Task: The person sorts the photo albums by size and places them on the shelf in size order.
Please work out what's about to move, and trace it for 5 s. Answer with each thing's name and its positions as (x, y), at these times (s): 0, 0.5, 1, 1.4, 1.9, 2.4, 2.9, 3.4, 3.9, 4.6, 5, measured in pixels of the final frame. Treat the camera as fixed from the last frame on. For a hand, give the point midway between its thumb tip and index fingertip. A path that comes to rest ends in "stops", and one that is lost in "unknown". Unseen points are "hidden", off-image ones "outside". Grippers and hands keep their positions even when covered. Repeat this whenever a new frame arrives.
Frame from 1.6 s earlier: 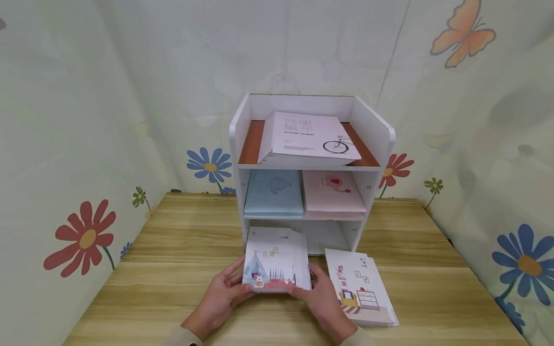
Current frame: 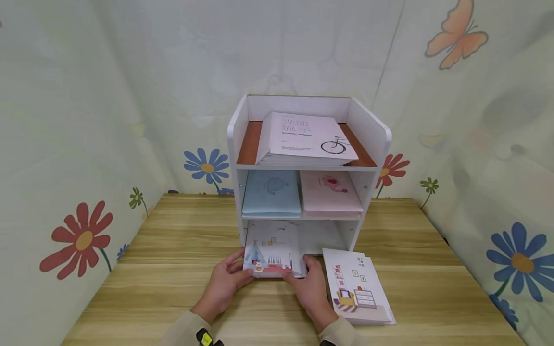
stack of white albums with blue tent picture: (274, 249) (273, 248) (273, 247) (272, 247) (272, 244) (271, 242) (271, 241) (271, 240) (271, 238) stops
left hand: (245, 258) (246, 262) (247, 266) (247, 267) (248, 264) (247, 260) (248, 260) (247, 260) (248, 257) (262, 262) (263, 258)
right hand: (289, 262) (286, 258) (286, 263) (284, 262) (285, 259) (284, 256) (285, 256) (285, 255) (284, 251) (278, 255) (278, 249)

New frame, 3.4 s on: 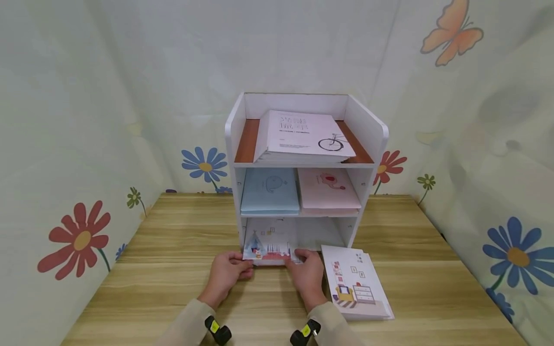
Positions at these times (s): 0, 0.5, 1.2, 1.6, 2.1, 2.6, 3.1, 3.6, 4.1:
left hand: (246, 258) (247, 255) (261, 260) (262, 256) (263, 254) (279, 263) (297, 277) (307, 277) (313, 277)
right hand: (284, 253) (283, 248) (277, 253) (277, 246) (276, 245) (286, 249) (318, 269) (349, 278) (367, 277)

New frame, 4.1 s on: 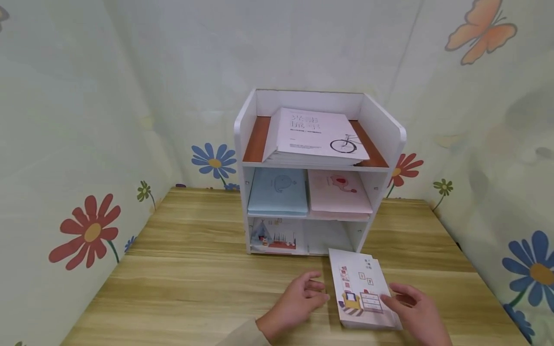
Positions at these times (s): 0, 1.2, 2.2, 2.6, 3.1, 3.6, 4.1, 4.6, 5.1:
stack of white albums with yellow armchair picture: (363, 288) (363, 288) (361, 289) (357, 284) (349, 279) (338, 277) (334, 269) (333, 262) (331, 257)
left hand: (319, 281) (329, 280) (327, 283) (324, 282) (313, 280) (304, 281) (302, 273) (302, 265) (302, 260)
right hand: (375, 284) (376, 292) (374, 291) (371, 288) (363, 290) (352, 291) (349, 287) (346, 277) (344, 273)

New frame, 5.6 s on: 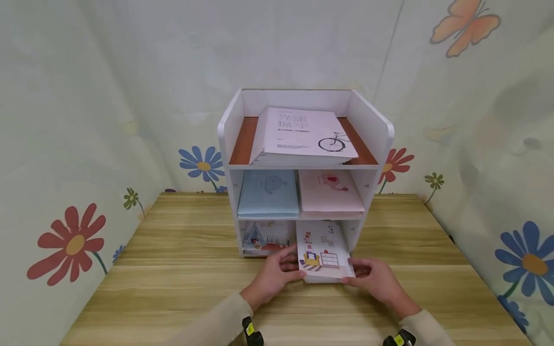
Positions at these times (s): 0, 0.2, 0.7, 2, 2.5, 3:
stack of white albums with yellow armchair picture: (324, 251) (324, 250) (324, 248) (321, 236) stops
right hand: (338, 269) (339, 268) (338, 267) (336, 252) (335, 256) (331, 251)

